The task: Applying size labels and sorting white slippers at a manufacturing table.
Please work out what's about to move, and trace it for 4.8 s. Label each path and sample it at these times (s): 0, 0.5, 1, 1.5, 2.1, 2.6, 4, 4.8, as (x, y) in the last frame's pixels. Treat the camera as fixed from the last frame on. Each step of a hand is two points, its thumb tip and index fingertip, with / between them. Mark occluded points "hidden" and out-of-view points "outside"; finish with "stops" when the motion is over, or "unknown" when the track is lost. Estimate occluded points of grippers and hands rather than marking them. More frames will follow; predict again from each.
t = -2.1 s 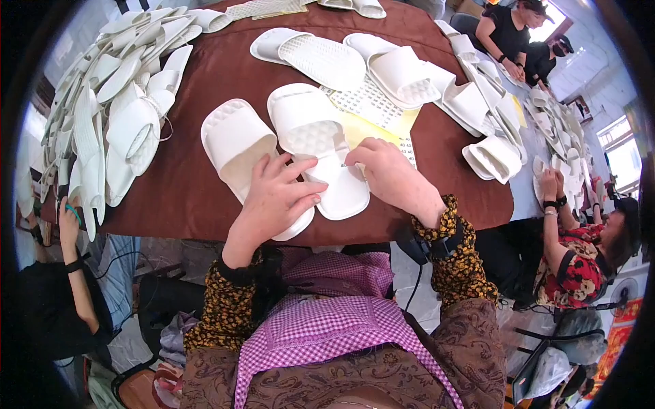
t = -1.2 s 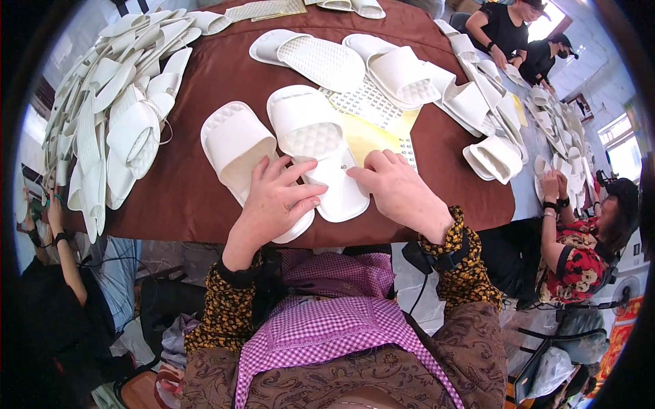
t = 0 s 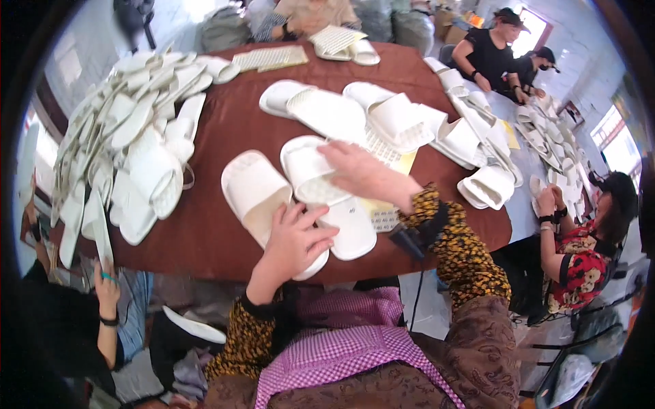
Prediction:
white slipper: (266, 210) (266, 210) (279, 218) (290, 217) (292, 215) (285, 213) (448, 104) hidden
white slipper with textured insole: (327, 196) (332, 206) (359, 203) (356, 212) (356, 222) (345, 202) (464, 128) hidden
left hand: (329, 244)/(331, 233) (318, 248)/(323, 236) (246, 209)/(242, 190) (292, 231)/(265, 201) (307, 268)/(307, 270) (304, 258)/(318, 266) (179, 271)/(184, 266) (215, 302)/(218, 303)
right hand: (335, 176)/(320, 150) (322, 195)/(301, 158) (370, 172)/(369, 131) (372, 182)/(367, 150) (384, 182)/(379, 153) (398, 177)/(393, 180) (482, 148)/(478, 146) (294, 200)/(286, 190)

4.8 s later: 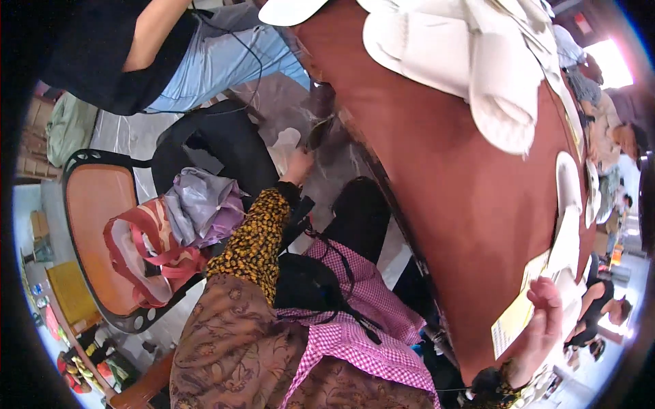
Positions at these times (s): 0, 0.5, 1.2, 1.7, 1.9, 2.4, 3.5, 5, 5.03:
nested pair of white slippers: (283, 151) (283, 151) (283, 151) (292, 153) (290, 151) (299, 153) (294, 165) hidden hidden
left hand: (310, 151)/(308, 152) (312, 162)/(310, 163) (304, 167)/(296, 167) (308, 171)/(305, 172) (315, 174)/(313, 177) (325, 156)/(323, 159) (295, 141)/(304, 132) unknown
right hand: (540, 310)/(542, 289) (421, 284)/(437, 240) (453, 316)/(451, 301) (452, 304)/(454, 280) (450, 298)/(454, 270) (433, 249)/(428, 218) (459, 317)/(463, 302) (448, 333)/(458, 326) (447, 333)/(457, 326)

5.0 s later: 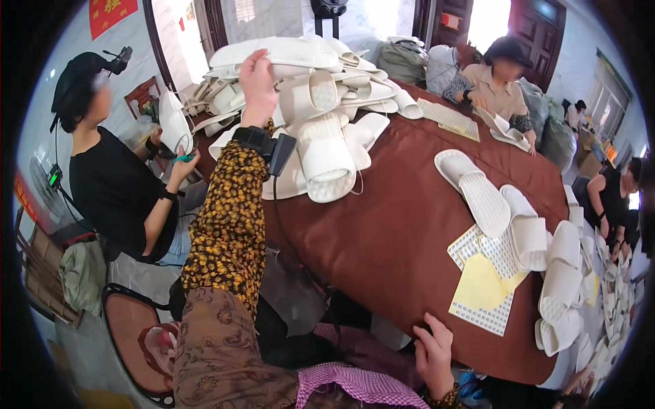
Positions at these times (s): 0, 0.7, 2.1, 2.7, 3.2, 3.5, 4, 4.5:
nested pair of white slippers: (274, 55) (323, 59) hidden hidden hidden hidden hidden hidden
left hand: (266, 60)/(264, 51) (292, 104)/(286, 92) (380, 266)/(389, 255) (434, 313)/(448, 296) (431, 311)/(439, 297) (433, 298)/(441, 286) (457, 262)/(468, 247) (452, 245)/(461, 226)
right hand: (420, 343)/(418, 330) (420, 342)/(418, 330) (575, 337)/(577, 316) (527, 260)/(524, 252) (489, 272)/(492, 259) (481, 276)/(487, 265) (484, 272)/(487, 268) (507, 262)/(507, 260)

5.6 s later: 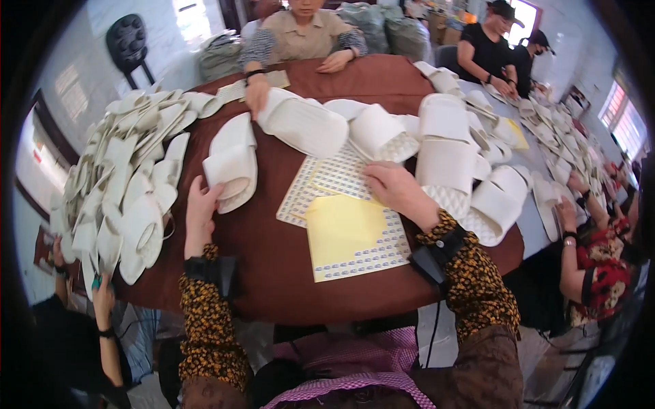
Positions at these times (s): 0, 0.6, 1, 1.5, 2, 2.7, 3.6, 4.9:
white slipper: (444, 125) (444, 125) (451, 128) (462, 117) (456, 124) stops
white slipper with textured insole: (445, 172) (445, 172) (455, 169) (473, 153) (466, 165) stops
white slipper: (231, 172) (228, 169) (230, 169) (231, 166) (229, 170) (241, 170) (262, 206) (262, 228)
white slipper with textured insole: (235, 139) (236, 136) (237, 137) (239, 134) (231, 137) (239, 134) (345, 161) (361, 151)
left hand: (219, 185)/(201, 176) (223, 190)/(208, 168) (221, 189)/(208, 166) (223, 186)/(210, 165) (221, 191)/(208, 163) (232, 192)/(210, 157) (218, 217)/(250, 203) (207, 285)/(207, 245)
right hand: (370, 177)/(367, 172) (387, 187)/(389, 172) (425, 201)/(423, 175) (449, 188)/(443, 163) (357, 183)/(347, 156) (369, 162)/(359, 158) (376, 153)/(378, 117) (423, 125)/(407, 120)

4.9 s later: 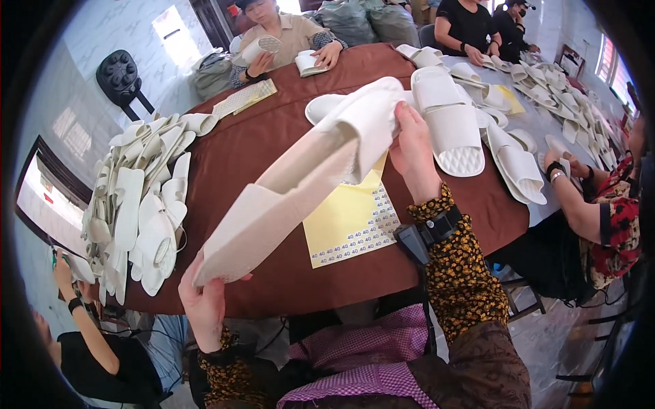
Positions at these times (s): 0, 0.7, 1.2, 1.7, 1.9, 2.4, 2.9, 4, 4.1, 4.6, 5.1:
white slipper: (256, 220) (226, 233) (235, 234) (242, 227) (244, 225) (236, 239) (248, 237) stops
white slipper with textured insole: (343, 138) (345, 153) (330, 174) (331, 178) (334, 182) (346, 193) (345, 207) (296, 203) stops
left hand: (209, 275)/(208, 241) (204, 289)/(212, 281) (198, 280)/(202, 265) (198, 245)/(201, 248) (197, 245)/(195, 249) (196, 202)/(201, 200) (279, 223)/(281, 200) (305, 251)/(296, 226) (316, 254)/(311, 229) (328, 257)/(324, 231) unknown
right hand: (399, 103)/(384, 100) (411, 101)/(399, 98) (388, 110)/(380, 111) (378, 110)/(367, 111) (376, 113)/(365, 113) (372, 116)/(361, 120) (359, 126)/(349, 131) (357, 137)/(347, 140) (358, 149)/(350, 153) (361, 179)/(359, 176) (363, 177)/(361, 175)

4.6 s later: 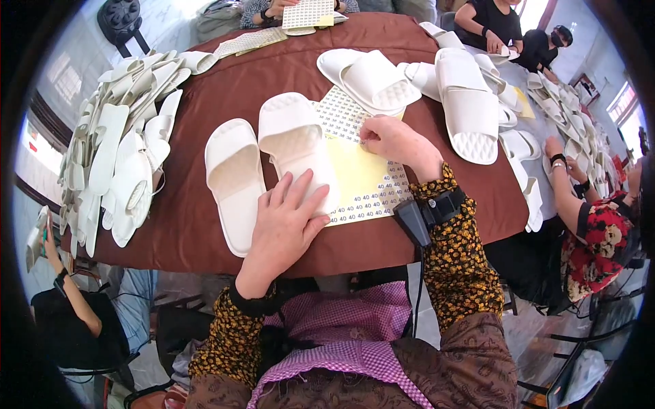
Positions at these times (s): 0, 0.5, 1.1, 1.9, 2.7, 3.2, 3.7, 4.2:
right hand: (369, 141)/(366, 137) (372, 138)/(368, 137) (368, 140)/(369, 138) (368, 142)/(370, 136) (336, 151)/(330, 154) (326, 157)/(325, 156) (327, 160)/(325, 157) (329, 155)/(322, 153)

